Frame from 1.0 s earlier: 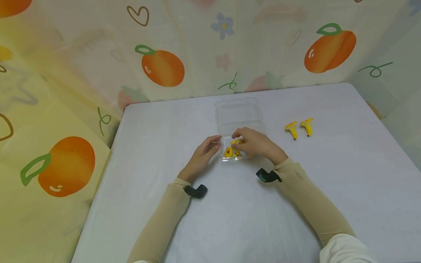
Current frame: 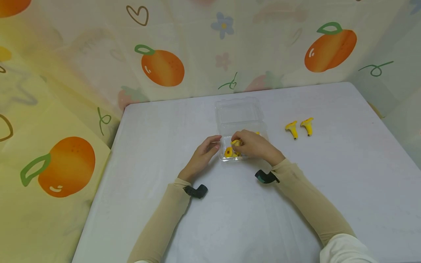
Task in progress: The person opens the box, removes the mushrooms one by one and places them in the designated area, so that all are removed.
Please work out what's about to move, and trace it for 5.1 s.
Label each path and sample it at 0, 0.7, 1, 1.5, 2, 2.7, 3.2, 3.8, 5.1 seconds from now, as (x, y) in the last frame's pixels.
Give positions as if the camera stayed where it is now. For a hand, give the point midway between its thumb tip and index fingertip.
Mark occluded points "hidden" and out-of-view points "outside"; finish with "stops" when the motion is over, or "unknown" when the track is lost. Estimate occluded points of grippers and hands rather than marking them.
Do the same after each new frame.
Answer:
yellow toy mushroom: (237, 147) (237, 146) (239, 142) (240, 138) (243, 135) (246, 132) (247, 131) (246, 130) (248, 126)
right hand: (229, 145) (231, 144) (232, 141) (234, 138) (237, 135) (240, 132) (240, 130) (240, 130) (243, 127)

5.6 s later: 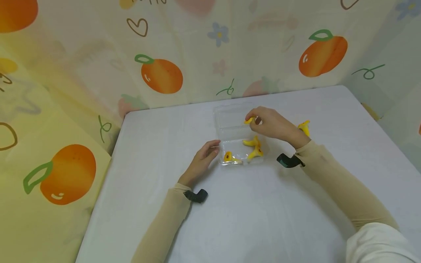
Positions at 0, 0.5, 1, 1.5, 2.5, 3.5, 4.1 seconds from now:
yellow toy mushroom: (251, 123) (259, 118) (270, 113) (279, 110) (298, 102) (309, 101) (315, 102)
right hand: (245, 124) (253, 120) (264, 114) (272, 111) (289, 102) (300, 101) (305, 101)

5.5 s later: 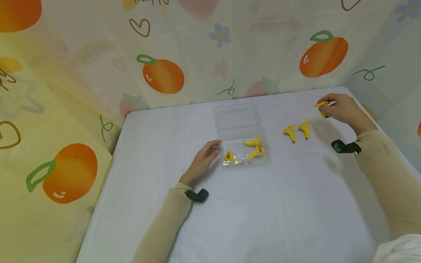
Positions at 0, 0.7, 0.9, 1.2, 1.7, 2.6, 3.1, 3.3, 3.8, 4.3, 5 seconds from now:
yellow toy mushroom: (322, 107) (323, 110) (324, 112) (325, 113) (322, 119) (320, 125) (320, 127) stops
right hand: (313, 106) (315, 108) (315, 109) (316, 112) (314, 117) (312, 122) (313, 124) (312, 125) (312, 126) (311, 125) (311, 122)

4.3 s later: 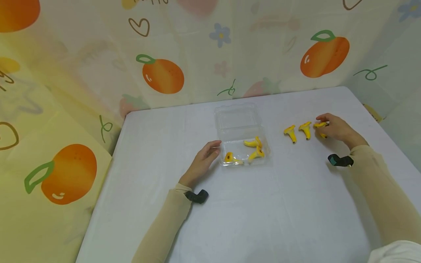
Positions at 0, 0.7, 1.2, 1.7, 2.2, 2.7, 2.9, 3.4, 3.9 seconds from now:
right hand: (312, 125) (312, 123) (312, 117) (310, 109) (302, 102) (293, 98) (290, 98) (283, 99) (273, 99)

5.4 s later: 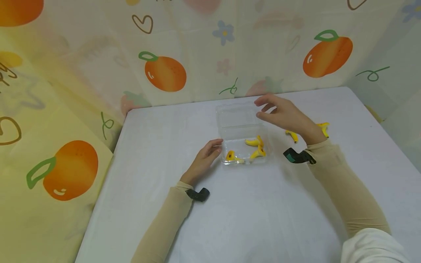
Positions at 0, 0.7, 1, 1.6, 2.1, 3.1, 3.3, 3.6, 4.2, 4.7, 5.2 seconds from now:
right hand: (253, 111) (243, 119) (239, 124) (233, 132) (230, 139) (227, 148) (227, 149) (226, 151) (225, 156) stops

